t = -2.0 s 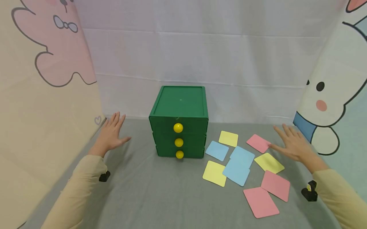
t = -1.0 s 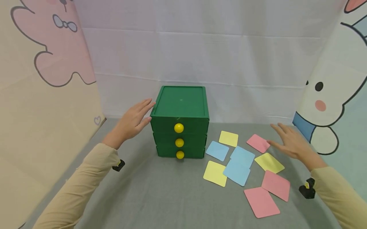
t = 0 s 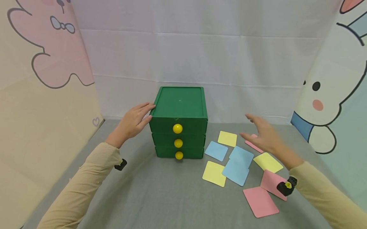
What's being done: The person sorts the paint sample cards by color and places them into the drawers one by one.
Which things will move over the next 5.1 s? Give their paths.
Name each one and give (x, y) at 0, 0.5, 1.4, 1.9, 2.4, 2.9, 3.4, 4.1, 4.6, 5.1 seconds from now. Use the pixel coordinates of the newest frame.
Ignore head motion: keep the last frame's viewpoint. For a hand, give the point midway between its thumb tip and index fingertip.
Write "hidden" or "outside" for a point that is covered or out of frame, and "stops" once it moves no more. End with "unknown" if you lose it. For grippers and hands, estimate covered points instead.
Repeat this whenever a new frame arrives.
green top drawer with yellow knob: (178, 126) (178, 126) (178, 126) (178, 126) (178, 126) (178, 127) (178, 130) (177, 137) (176, 143) (176, 146)
right hand: (242, 125) (222, 127) (188, 135) (179, 131) (176, 129) (176, 131) (176, 136) (176, 146) (175, 154) (174, 159)

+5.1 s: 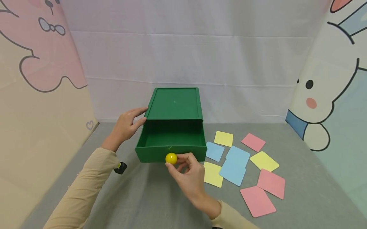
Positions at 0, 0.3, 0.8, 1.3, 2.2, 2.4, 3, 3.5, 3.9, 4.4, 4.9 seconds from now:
light blue paint sample card: (232, 172) (232, 172) (232, 172) (232, 172) (232, 172) (232, 172) (232, 172) (232, 171) (233, 171) (238, 147) (230, 130)
right hand: (170, 161) (169, 163) (169, 166) (171, 166) (217, 149) (223, 150) (238, 169) (238, 176) (238, 174) (244, 151) (237, 134)

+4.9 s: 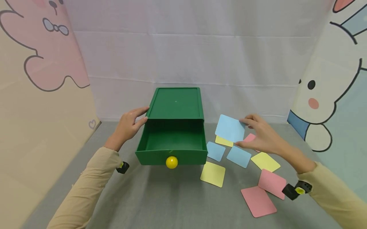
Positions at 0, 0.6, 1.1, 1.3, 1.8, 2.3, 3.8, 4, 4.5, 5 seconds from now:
light blue paint sample card: (230, 129) (195, 127) (173, 132) (168, 134) (160, 134) (161, 144) stops
right hand: (237, 134) (203, 129) (180, 133) (176, 134) (168, 135) (169, 136) (226, 133) (235, 140) (243, 155) (244, 160)

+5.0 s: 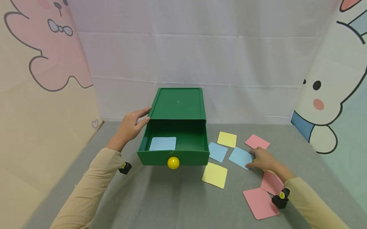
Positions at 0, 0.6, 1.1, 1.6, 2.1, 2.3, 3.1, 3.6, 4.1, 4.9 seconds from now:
light blue paint sample card: (241, 158) (240, 157) (243, 157) (249, 139) (240, 116) (235, 107) (191, 120) (176, 139) (173, 142) (175, 145)
right hand: (246, 161) (247, 157) (251, 149) (257, 131) (251, 107) (245, 98) (200, 110) (185, 131) (181, 136) (185, 131)

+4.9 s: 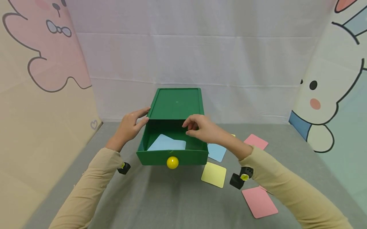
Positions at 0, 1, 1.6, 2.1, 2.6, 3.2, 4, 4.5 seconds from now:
light blue paint sample card: (216, 152) (216, 152) (216, 152) (216, 152) (216, 150) (225, 136) (223, 108) (198, 117)
right hand: (184, 131) (222, 137) (221, 149) (219, 152) (222, 147) (234, 130) (235, 102) (213, 107)

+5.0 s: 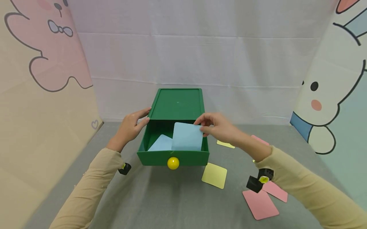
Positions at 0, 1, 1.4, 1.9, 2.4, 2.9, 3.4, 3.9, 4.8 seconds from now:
green top drawer with yellow knob: (174, 151) (174, 151) (174, 151) (174, 151) (174, 151) (172, 151) (172, 146) (173, 140) (175, 129)

